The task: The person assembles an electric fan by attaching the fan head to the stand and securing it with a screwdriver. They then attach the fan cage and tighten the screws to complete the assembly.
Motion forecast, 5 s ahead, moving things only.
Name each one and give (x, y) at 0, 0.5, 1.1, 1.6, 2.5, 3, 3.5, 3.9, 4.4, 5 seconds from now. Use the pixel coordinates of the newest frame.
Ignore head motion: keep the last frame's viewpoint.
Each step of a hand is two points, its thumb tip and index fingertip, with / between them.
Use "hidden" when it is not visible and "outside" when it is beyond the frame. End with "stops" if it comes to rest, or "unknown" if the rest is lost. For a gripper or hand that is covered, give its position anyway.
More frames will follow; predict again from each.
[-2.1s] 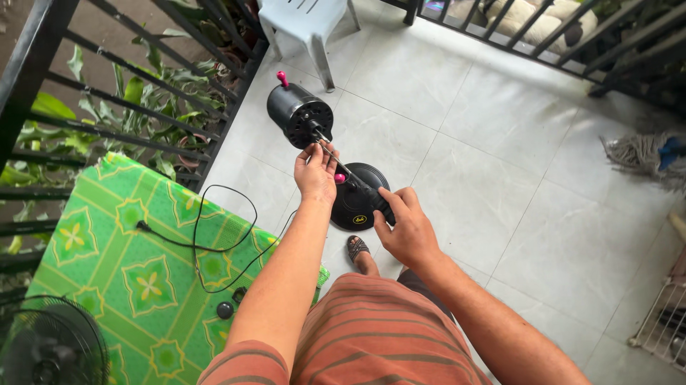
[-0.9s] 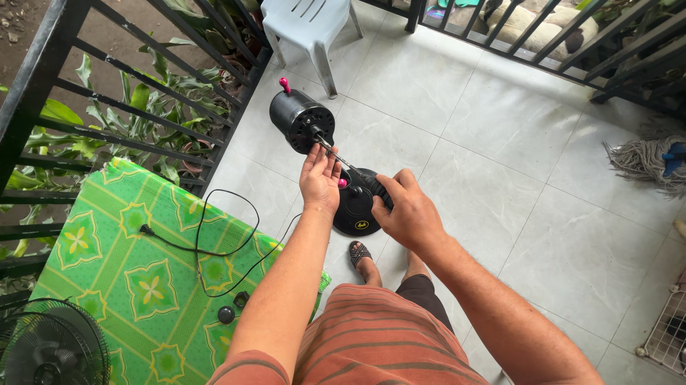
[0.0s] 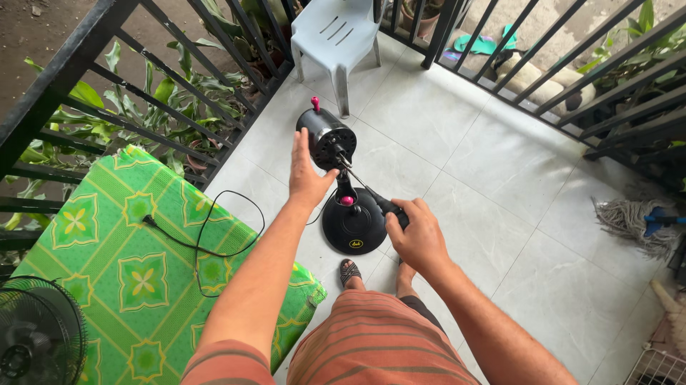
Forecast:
black-handled screwdriver: (374, 195) (375, 196) (372, 198) (377, 196) (384, 192) (388, 195) stops
left hand: (339, 169)/(302, 121) (343, 164)/(309, 120) (340, 164)/(309, 118) (342, 163)/(308, 121) (342, 163)/(307, 126) (352, 168)/(320, 131) stops
right hand: (389, 217)/(393, 202) (388, 225)/(393, 206) (385, 229)/(389, 206) (390, 220)/(397, 203) (399, 216)/(404, 200) (401, 216)/(405, 215) (405, 212)/(404, 206) (396, 227)/(411, 213) (399, 222)/(416, 210) (402, 223)/(419, 211)

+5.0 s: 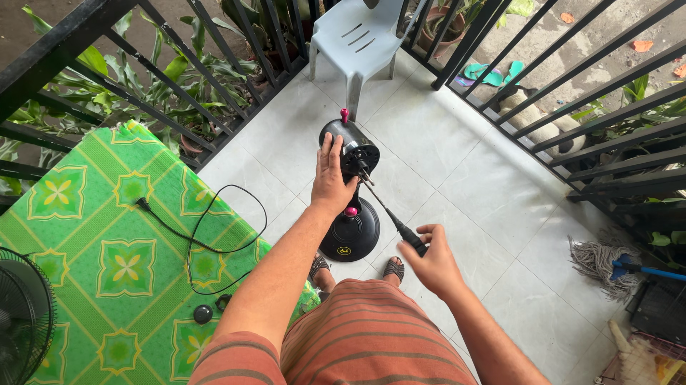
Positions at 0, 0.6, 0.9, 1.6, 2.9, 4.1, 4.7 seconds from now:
right hand: (404, 243)/(420, 233) (396, 247)/(415, 238) (405, 245)/(414, 242) (409, 244)/(414, 238) (410, 242)/(417, 247) (420, 237)/(416, 243) (421, 236)/(423, 244)

